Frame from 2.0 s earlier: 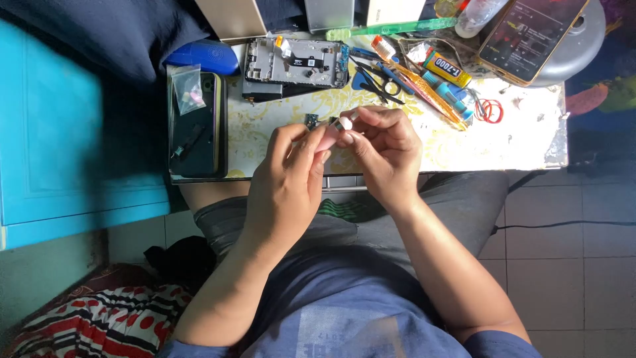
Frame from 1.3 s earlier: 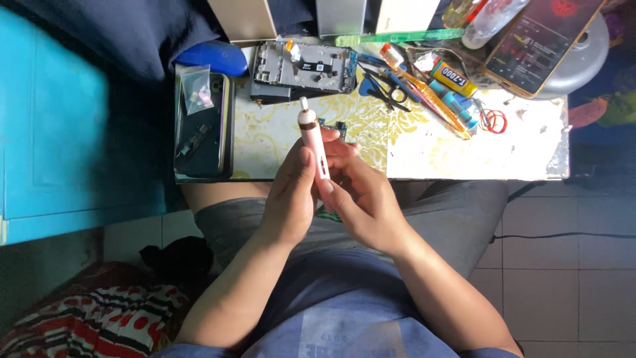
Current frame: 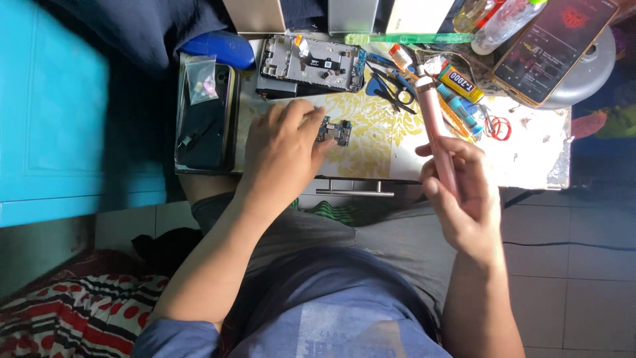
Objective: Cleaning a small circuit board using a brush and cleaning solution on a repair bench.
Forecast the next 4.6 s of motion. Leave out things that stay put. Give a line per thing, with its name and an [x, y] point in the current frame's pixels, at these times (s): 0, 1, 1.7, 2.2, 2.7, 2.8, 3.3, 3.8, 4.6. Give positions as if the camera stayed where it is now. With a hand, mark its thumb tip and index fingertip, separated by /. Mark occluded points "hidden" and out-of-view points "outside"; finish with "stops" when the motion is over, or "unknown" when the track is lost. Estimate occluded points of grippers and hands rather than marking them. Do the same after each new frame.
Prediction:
pink pen-shaped electric tool: [438, 141] [429, 132] [371, 160] [361, 163] [367, 161] [368, 161] [393, 154] [387, 145] [387, 144]
small circuit board: [334, 131] [316, 106] [323, 94] stops
left hand: [332, 143]/[320, 114] [291, 77]/[324, 87] [285, 70]/[332, 72] [293, 73]/[331, 74] [292, 72]/[330, 73] [291, 73]/[331, 73] [290, 72]/[332, 71] [288, 68]/[331, 71] [290, 66]/[331, 71]
right hand: [422, 182]/[437, 143] [393, 187]/[434, 152] [358, 157]/[371, 148] [355, 162]/[364, 152] [359, 156]/[367, 142] [360, 156]/[368, 141] [366, 141]/[385, 136] [364, 128]/[377, 125] [362, 127]/[379, 123]

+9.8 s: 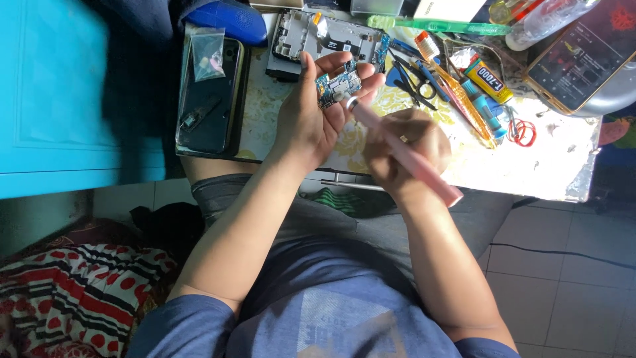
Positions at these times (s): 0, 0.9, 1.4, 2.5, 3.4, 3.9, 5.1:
right hand: [381, 130]/[392, 129] [372, 134]/[387, 126] [376, 126]/[391, 123] [367, 136]/[377, 128] [367, 135]/[376, 129] [369, 135]/[380, 130] [385, 126]/[396, 123]

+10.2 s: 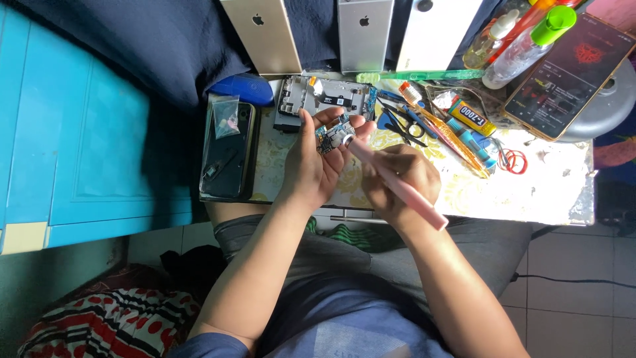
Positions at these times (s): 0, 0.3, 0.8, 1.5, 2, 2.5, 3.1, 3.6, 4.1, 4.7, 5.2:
pink pen-shaped electric tool: [395, 181] [392, 184] [388, 187] [393, 186] [449, 153] [495, 142] [488, 152] [484, 149] [481, 153] [473, 143] [501, 145]
right hand: [366, 164]/[380, 161] [367, 165]/[378, 162] [364, 170]/[370, 164] [369, 169]/[377, 166] [444, 138]/[433, 140] [503, 156]/[487, 130] [468, 173]/[495, 106] [469, 169]/[484, 112] [472, 173]/[485, 126] [459, 160]/[474, 107] [516, 160]/[512, 109]

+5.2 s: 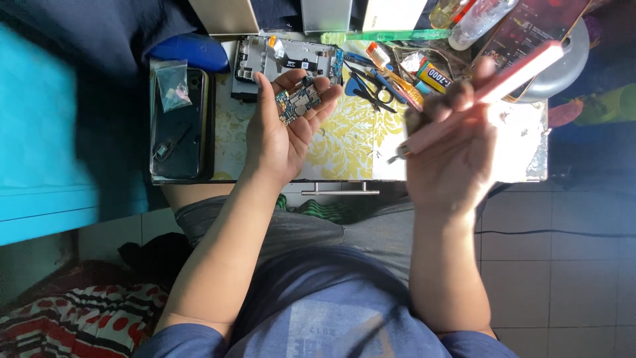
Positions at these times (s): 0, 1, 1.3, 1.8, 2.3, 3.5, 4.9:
pink pen-shaped electric tool: [475, 101] [391, 155] [388, 132] [381, 119] stops
small circuit board: [297, 101] [267, 116] [269, 115] [256, 115] [258, 117] [257, 113] [255, 111]
orange toothbrush: [403, 86] [403, 86] [403, 86] [411, 72] [294, 149] [280, 145] [290, 137]
left hand: [256, 82]/[298, 79] [221, 95]/[277, 94] [218, 96]/[278, 89] [201, 98]/[263, 84] [207, 98]/[266, 84] [200, 101]/[252, 74] [198, 100]/[253, 74]
right hand: [487, 117]/[483, 65] [400, 167]/[390, 160] [400, 144]/[393, 131] [417, 85]/[427, 79] [316, 166]/[299, 138] [306, 166]/[289, 142] [313, 160]/[299, 135]

